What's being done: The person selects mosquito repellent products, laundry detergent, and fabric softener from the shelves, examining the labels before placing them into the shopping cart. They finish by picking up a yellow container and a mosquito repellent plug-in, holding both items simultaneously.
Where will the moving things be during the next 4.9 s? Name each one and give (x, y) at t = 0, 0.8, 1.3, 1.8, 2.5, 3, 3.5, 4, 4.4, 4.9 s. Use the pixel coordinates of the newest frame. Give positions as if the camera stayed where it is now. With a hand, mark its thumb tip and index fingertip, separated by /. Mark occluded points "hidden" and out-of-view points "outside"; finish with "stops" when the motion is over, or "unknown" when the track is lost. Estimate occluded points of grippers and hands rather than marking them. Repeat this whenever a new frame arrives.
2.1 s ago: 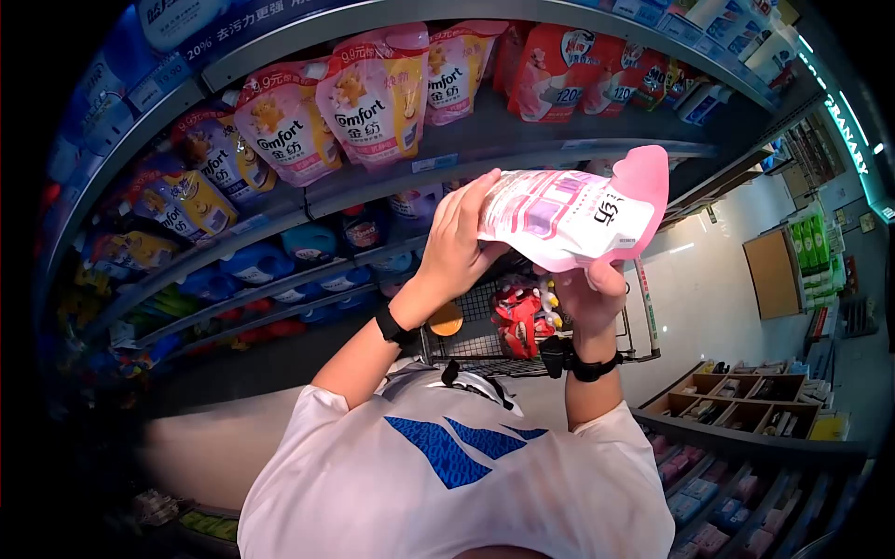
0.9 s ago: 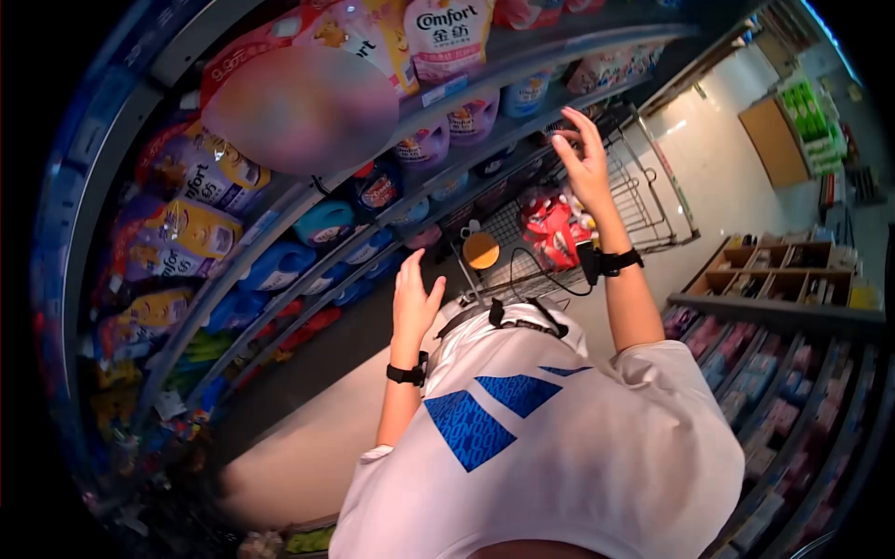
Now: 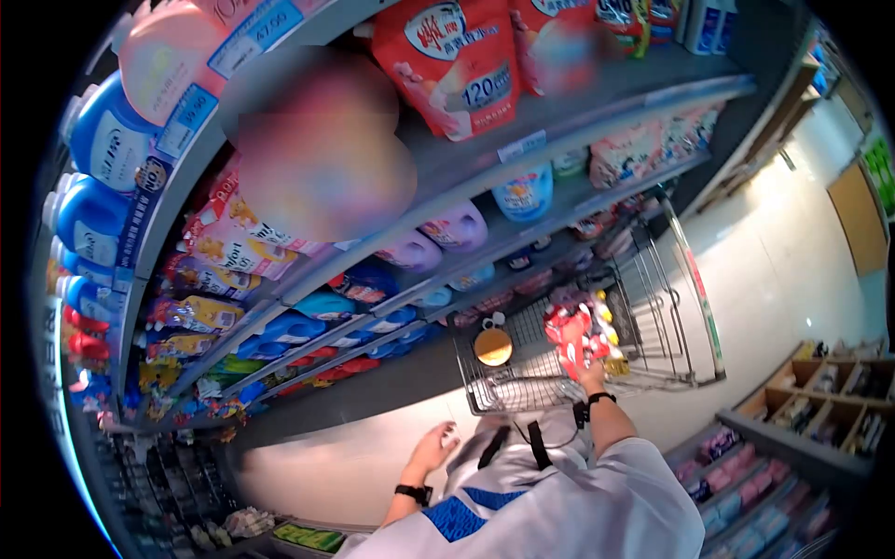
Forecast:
large red detergent pouch: (571, 340) (557, 371) (470, 385) (454, 347) (612, 194) (518, 98) (463, 83) stops
left hand: (458, 437)/(453, 421) (486, 427)/(479, 413) (389, 375)/(446, 349) (353, 384)/(406, 329) (551, 226)/(529, 169) (466, 110)/(446, 85) (427, 109)/(414, 101) (503, 378)/(491, 356) (489, 471)/(486, 468) (491, 493)/(489, 489)
right hand: (572, 361)/(586, 356) (544, 381)/(548, 378) (555, 379)/(530, 371) (487, 393)/(481, 345) (605, 236)/(609, 197) (538, 120)/(535, 90) (508, 69)/(510, 53) (602, 301)/(604, 294) (580, 349)/(584, 347) (573, 321)/(588, 318)

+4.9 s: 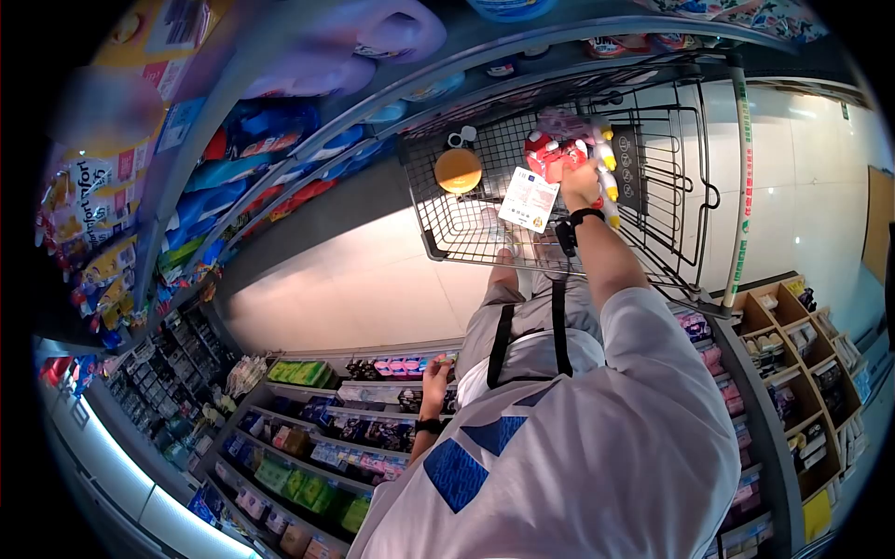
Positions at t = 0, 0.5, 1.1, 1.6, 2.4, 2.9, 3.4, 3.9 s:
small red detergent pouch: (555, 154) (549, 161) (464, 303) (571, 414) hidden hidden hidden hidden
wire shopping cart: (559, 182) (559, 182) (559, 182) (559, 182) (559, 182) (559, 182) (569, 193) (583, 172)
left hand: (447, 359)/(445, 353) (423, 352)/(421, 344) (424, 321)/(401, 281) (545, 371)/(526, 336) unknown
right hand: (565, 161)/(585, 161) (540, 164)/(544, 163) (496, 310)/(497, 305) (570, 503)/(560, 525) unknown

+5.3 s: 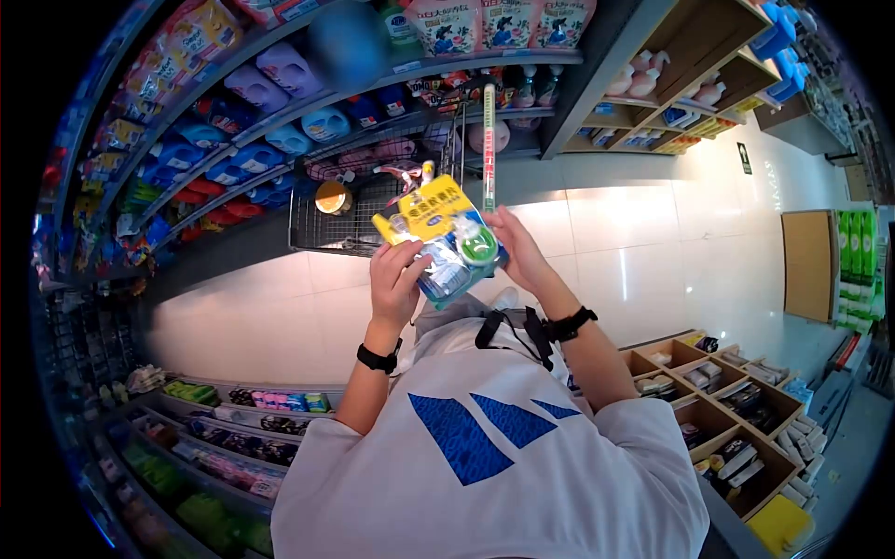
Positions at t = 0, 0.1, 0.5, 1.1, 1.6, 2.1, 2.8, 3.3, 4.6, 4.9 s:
yellow mosquito repellent plug-in pack: (442, 240) (466, 246) (548, 230) (477, 282) (285, 293) (204, 332) (215, 342) (203, 297) (109, 290) (103, 280)
yellow tub with orange lid: (333, 197) (333, 197) (333, 197) (333, 197) (333, 197) (333, 197) (331, 199) (324, 194) (119, 228) (99, 210)
left hand: (414, 262)/(425, 251) (435, 267)/(444, 259) (500, 254)/(498, 231) (459, 318)/(432, 273) (282, 333)/(258, 307) (203, 351)/(192, 344) (219, 354)/(214, 356) (203, 314)/(201, 312) (110, 299)/(111, 297) (105, 287)/(106, 287)
right hand: (501, 203)/(477, 205) (509, 230)/(489, 222) (575, 250)/(573, 223) (485, 301)/(483, 257) (297, 292)/(300, 280) (207, 313)/(212, 313) (330, 198)/(343, 201) (326, 196)/(342, 196) (115, 223)/(122, 218) (95, 208)/(100, 200)

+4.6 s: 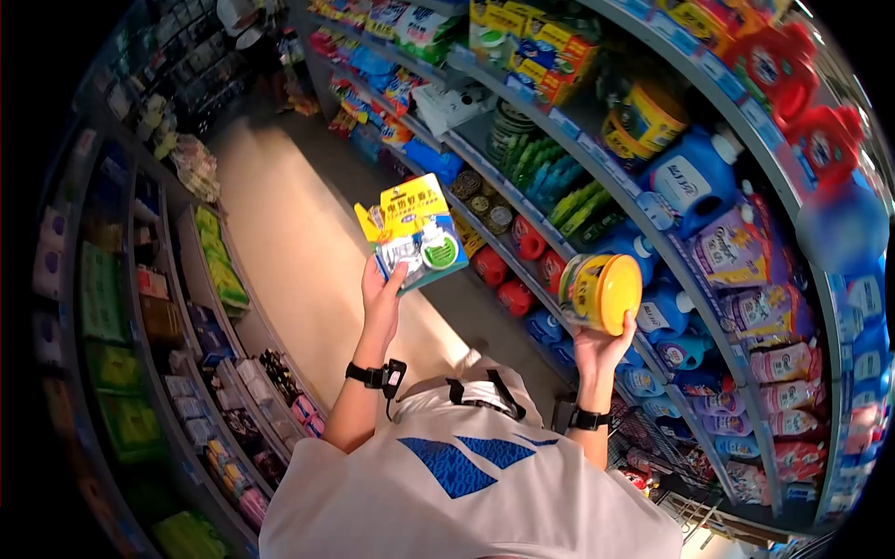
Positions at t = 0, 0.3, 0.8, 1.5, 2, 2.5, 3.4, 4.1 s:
yellow mosquito repellent plug-in pack: (413, 233) (408, 176) (446, 157) (432, 145) (436, 146) (438, 114) (457, 91) (612, 89)
yellow tub with orange lid: (601, 292) (627, 203) (673, 126) (653, 84) (657, 87) (662, 89) stops
left hand: (404, 258)/(396, 242) (403, 202)/(394, 189) (437, 168)/(432, 161) (422, 150)/(421, 147) (427, 151)/(426, 149) (422, 122)/(422, 118) (436, 102)/(440, 81) (475, 125)/(480, 117)
right hand: (632, 309)/(612, 285) (658, 223)/(641, 197) (695, 142)/(692, 133) (671, 83)/(681, 98) (639, 78)/(687, 105) (648, 77)/(703, 113) (449, 108)/(485, 95) (587, 98)/(617, 99)

